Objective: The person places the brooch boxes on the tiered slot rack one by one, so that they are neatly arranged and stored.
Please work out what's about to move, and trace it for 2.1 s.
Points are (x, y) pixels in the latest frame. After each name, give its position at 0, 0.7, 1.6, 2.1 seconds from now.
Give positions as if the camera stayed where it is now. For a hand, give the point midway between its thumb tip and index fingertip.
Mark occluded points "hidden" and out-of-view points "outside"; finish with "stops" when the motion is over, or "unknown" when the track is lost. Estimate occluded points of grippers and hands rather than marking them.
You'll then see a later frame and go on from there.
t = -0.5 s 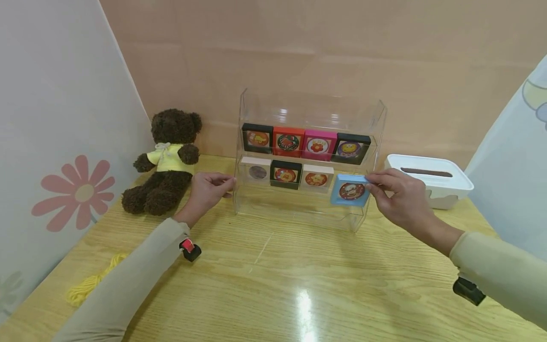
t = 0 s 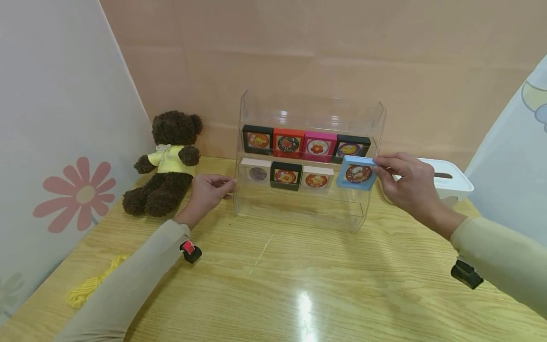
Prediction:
light blue brooch box: (357, 174) (354, 164) (348, 179) (344, 183)
right hand: (382, 163) (377, 154) (368, 173) (366, 178)

